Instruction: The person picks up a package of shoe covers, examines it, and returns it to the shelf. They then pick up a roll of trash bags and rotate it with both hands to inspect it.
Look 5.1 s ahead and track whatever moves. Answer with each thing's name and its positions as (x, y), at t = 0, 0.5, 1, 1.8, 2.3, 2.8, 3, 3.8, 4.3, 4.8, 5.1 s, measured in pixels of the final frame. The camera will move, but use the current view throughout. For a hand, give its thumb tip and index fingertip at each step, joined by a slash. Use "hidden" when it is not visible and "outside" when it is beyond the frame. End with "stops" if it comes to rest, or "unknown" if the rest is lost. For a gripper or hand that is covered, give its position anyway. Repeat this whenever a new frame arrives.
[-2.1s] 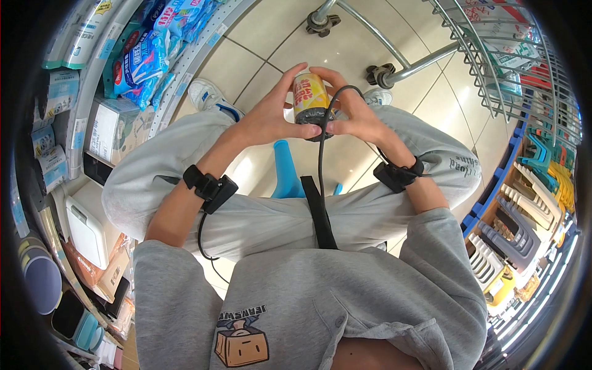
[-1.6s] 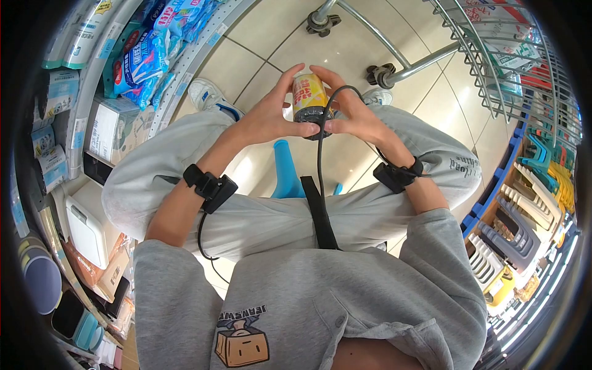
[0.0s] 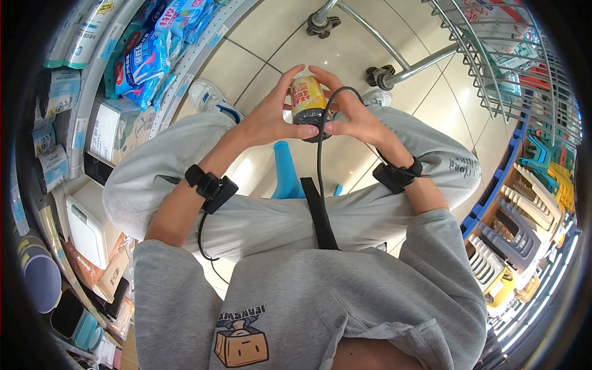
left hand: (316, 135)/(303, 68) (317, 135)/(304, 69) (316, 133)/(303, 69) (318, 133)/(307, 70) (317, 132)/(308, 76) (311, 113)/(309, 80) (313, 114)/(311, 82) stops
right hand: (324, 131)/(313, 71) (324, 129)/(310, 75) (325, 129)/(311, 73) (327, 126)/(314, 69) (325, 124)/(310, 74) (330, 105)/(311, 77) (327, 104)/(310, 79) (323, 119)/(310, 76) stops

